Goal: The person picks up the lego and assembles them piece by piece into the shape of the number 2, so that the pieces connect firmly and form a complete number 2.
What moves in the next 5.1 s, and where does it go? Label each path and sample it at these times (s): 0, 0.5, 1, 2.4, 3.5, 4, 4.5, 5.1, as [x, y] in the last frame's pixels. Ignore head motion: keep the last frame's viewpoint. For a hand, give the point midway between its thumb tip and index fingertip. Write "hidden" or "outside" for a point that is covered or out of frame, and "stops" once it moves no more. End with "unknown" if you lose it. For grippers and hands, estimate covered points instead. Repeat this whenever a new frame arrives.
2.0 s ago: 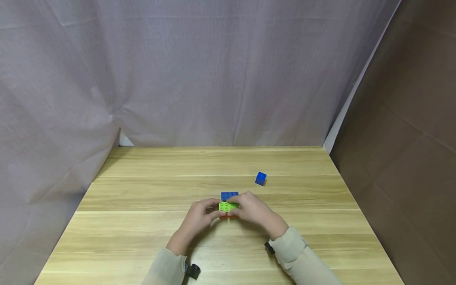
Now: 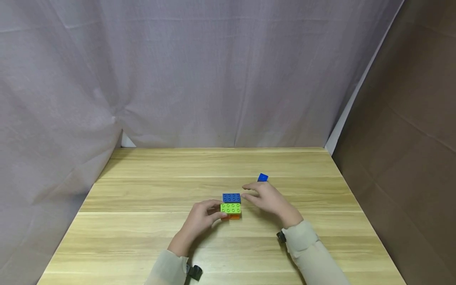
right hand: [250, 191] [257, 178] [266, 169] [267, 176] [266, 176] [266, 176] [265, 177] [262, 182]

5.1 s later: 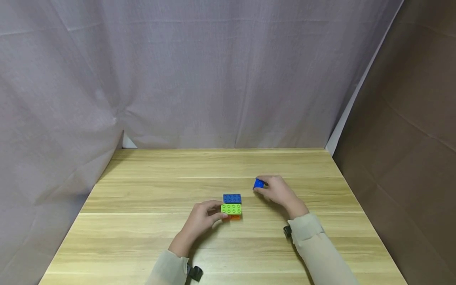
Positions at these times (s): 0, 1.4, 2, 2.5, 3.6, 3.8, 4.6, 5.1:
small square blue lego brick: [259, 184] [247, 193] [244, 197] [241, 203] [238, 203] stops
right hand: [262, 183] [250, 193] [247, 197] [244, 204] [240, 204] stops

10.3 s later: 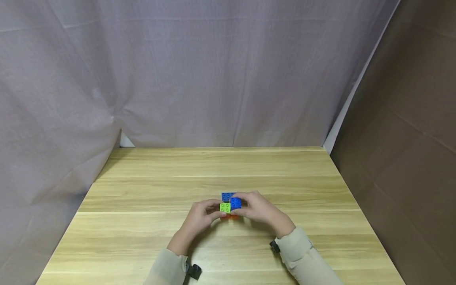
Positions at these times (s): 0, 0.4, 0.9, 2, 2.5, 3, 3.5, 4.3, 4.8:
long blue lego brick: [228, 196] [228, 196] [228, 196] [228, 196] [228, 196] [230, 196] [230, 195] [232, 188] [230, 194]
right hand: [237, 206] [237, 206] [237, 206] [238, 206] [241, 190] [242, 196] [241, 194] [241, 188] [239, 194]

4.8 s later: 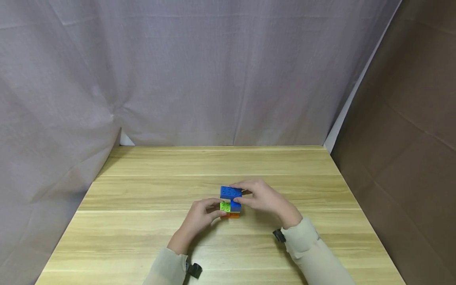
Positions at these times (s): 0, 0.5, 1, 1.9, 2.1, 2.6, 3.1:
small square blue lego brick: [236, 206] [235, 208] [235, 209] [235, 209] [235, 209] [236, 206] [236, 186]
long blue lego brick: [231, 192] [232, 198] [231, 199] [231, 200] [231, 199] [232, 197] [231, 176]
left hand: [234, 206] [234, 207] [234, 206] [234, 207] [234, 207] [233, 207] [231, 193]
right hand: [239, 193] [240, 199] [240, 200] [240, 200] [240, 200] [246, 199] [245, 176]

